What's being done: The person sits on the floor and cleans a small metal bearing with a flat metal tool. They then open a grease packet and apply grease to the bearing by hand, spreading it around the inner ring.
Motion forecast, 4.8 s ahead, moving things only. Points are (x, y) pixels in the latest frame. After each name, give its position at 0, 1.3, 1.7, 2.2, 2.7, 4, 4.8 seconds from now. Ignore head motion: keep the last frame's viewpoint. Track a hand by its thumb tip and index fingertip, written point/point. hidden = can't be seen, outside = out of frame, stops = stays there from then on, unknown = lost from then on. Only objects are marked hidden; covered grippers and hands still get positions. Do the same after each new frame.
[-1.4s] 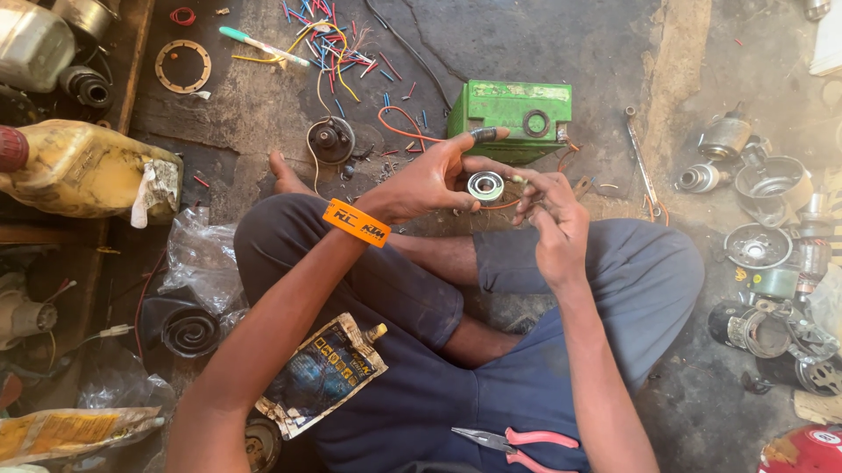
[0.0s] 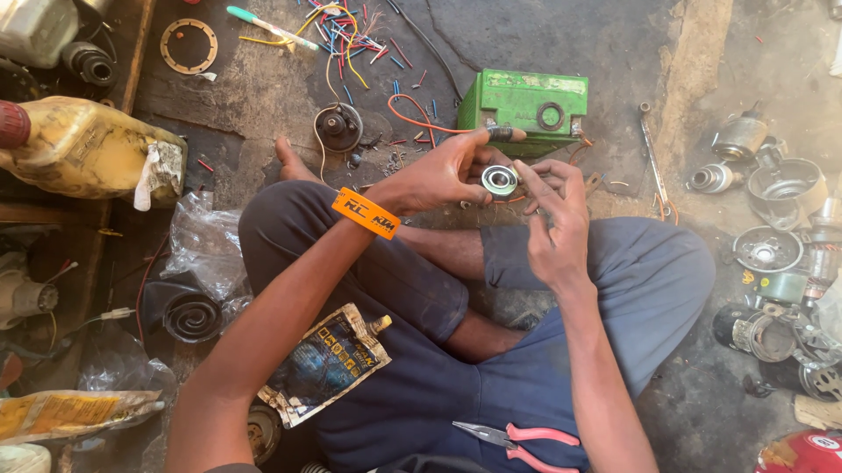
left hand: (493, 204)/(523, 135) (486, 195)/(515, 129) stops
right hand: (539, 216)/(517, 165) (542, 219)/(518, 167) (542, 221)/(517, 180) (544, 216)/(515, 170) (542, 217)/(517, 171) (533, 222)/(507, 180) (541, 223)/(519, 164)

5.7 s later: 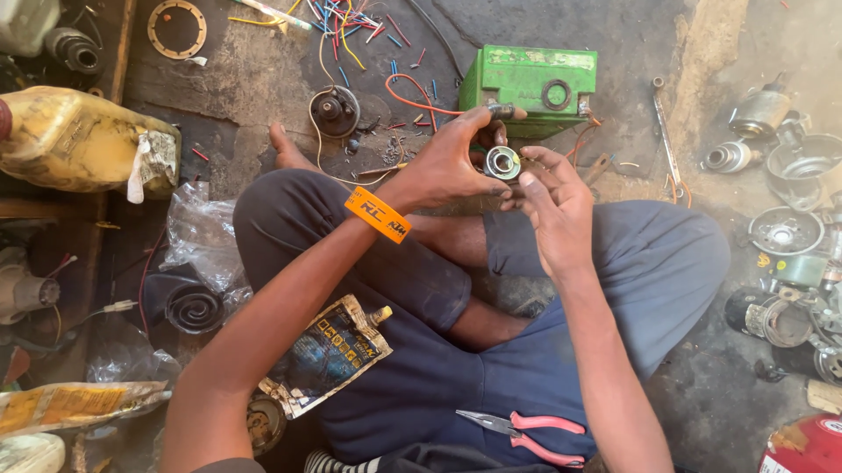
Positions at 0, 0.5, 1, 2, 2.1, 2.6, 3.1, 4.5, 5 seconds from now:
small metal ball bearing: (503, 163) (511, 166) (512, 163) (513, 181) (513, 180) (506, 165) (505, 160) (511, 169) (514, 170)
left hand: (510, 193)/(522, 110) (509, 200)/(528, 113) (502, 185)/(520, 111) (496, 194)/(529, 115) (497, 195)/(529, 115) (498, 185)/(521, 114) (503, 185)/(517, 109) (511, 193)/(524, 103) (511, 166)/(524, 111)
right hand: (528, 176)/(527, 149) (532, 176)/(534, 147) (556, 172)/(553, 133) (561, 188)/(521, 160) (563, 188)/(520, 163) (563, 193)/(521, 159) (593, 190)/(526, 161) (546, 199)/(518, 169) (586, 193)/(536, 166)

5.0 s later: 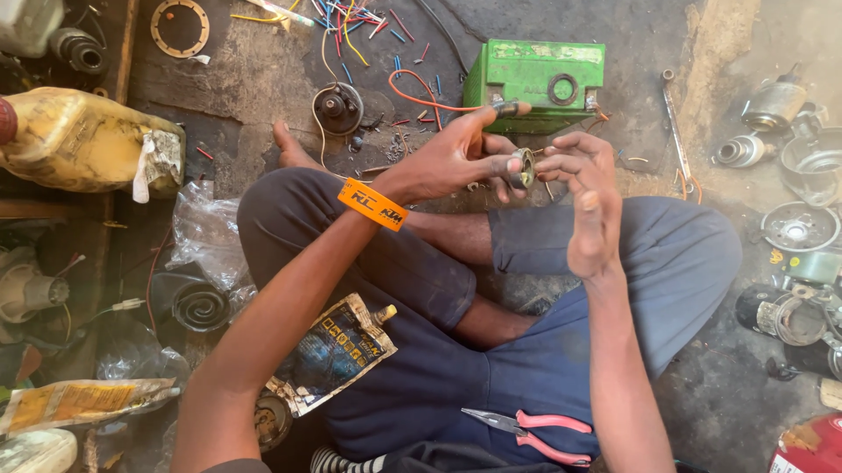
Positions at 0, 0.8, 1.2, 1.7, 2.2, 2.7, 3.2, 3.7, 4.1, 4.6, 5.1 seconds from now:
small metal ball bearing: (522, 168) (513, 165) (507, 150) (505, 145) (513, 168) (512, 163) (509, 162) stops
left hand: (518, 164)/(532, 106) (511, 195)/(531, 105) (510, 189)/(524, 88) (511, 180)/(518, 84) (508, 194)/(534, 102) (510, 195)/(528, 99) (514, 196)/(525, 97) (512, 190)/(522, 94) stops
right hand: (596, 193)/(544, 163) (574, 194)/(522, 170) (622, 183)/(543, 160) (550, 214)/(532, 153) (568, 202)/(525, 161) (542, 206)/(527, 155) (538, 205)/(526, 153) (557, 200)/(528, 165) (545, 197)/(530, 150) (549, 201)/(536, 155) (574, 193)/(527, 163)

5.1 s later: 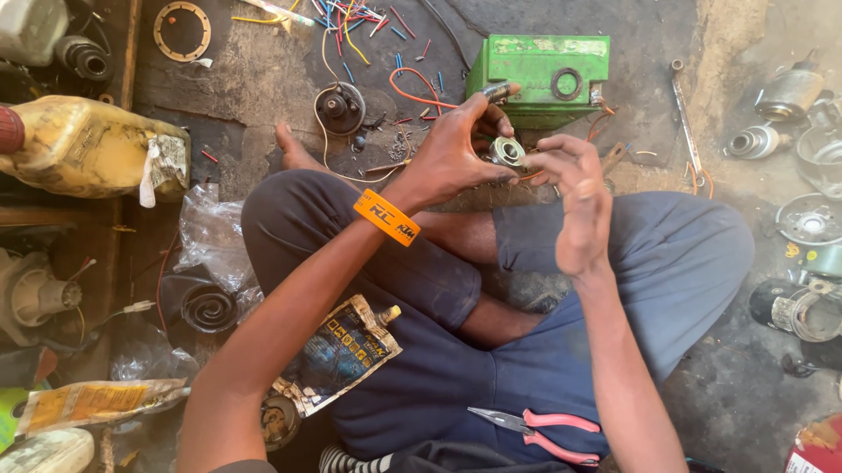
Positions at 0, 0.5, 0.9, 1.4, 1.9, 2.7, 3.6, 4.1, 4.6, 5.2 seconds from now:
left hand: (516, 182)/(517, 84) (519, 178)/(516, 86) (513, 186)/(520, 84) (510, 186)/(520, 85) (512, 185)/(519, 83) (515, 189)/(526, 92) (511, 189)/(530, 110) (508, 176)/(518, 107) stops
right hand: (576, 185)/(529, 156) (528, 194)/(525, 155) (541, 191)/(527, 149) (601, 175)/(534, 152) (541, 194)/(531, 154) (540, 171)/(542, 143) (539, 172)/(541, 146) (542, 189)/(527, 154) (546, 198)/(522, 155) (559, 198)/(523, 165)

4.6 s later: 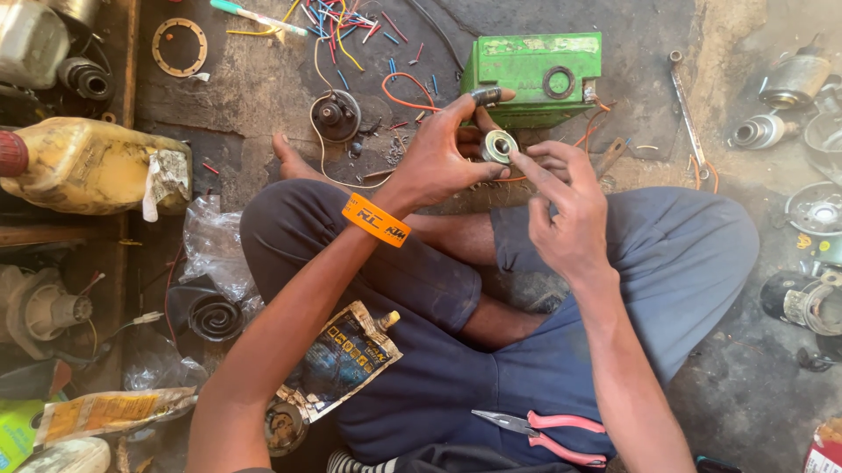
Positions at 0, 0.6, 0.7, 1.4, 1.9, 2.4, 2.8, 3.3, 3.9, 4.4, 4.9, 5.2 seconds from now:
small metal ball bearing: (499, 147) (505, 156) (506, 158) (507, 161) (500, 154) (500, 156) (501, 158) (501, 161) (503, 164) stops
left hand: (507, 176)/(513, 94) (506, 186)/(516, 99) (505, 185)/(516, 99) (506, 189)/(519, 101) (506, 187)/(514, 97) (507, 191)/(516, 100) (504, 188)/(516, 101) (506, 190)/(519, 104) (500, 188)/(521, 107) (501, 195)/(525, 117) (504, 186)/(521, 111) (501, 186)/(522, 112)
right hand: (545, 195)/(517, 152) (558, 194)/(519, 162) (567, 190)/(528, 158) (554, 194)/(521, 150) (549, 199)/(512, 154) (555, 201)/(518, 159) (552, 203)/(516, 162) (558, 196)/(522, 158) (552, 194)/(518, 154) (538, 200)/(499, 168) (566, 195)/(531, 161) (555, 197)/(520, 156)

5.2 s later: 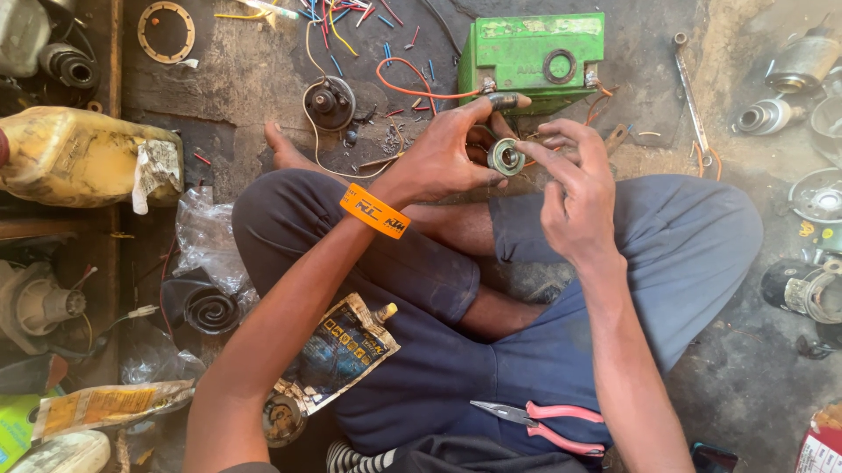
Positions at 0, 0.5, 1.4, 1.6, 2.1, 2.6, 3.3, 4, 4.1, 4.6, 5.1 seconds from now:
small metal ball bearing: (507, 156) (509, 155) (503, 142) (504, 141) (504, 144) (506, 155) (503, 152) (502, 136) stops
left hand: (503, 175)/(526, 97) (507, 174)/(526, 95) (508, 172)/(517, 90) (510, 170)/(517, 87) (506, 175)/(516, 83) (504, 182)/(522, 94) (505, 174)/(524, 97) (508, 166)/(514, 84) stops
right hand: (559, 186)/(523, 144) (564, 179)/(531, 144) (551, 189)/(517, 156) (557, 188)/(525, 146) (555, 191)/(518, 147) (556, 191)/(518, 153) (554, 188)/(523, 162) (558, 190)/(523, 140) (554, 193)/(516, 145) stops

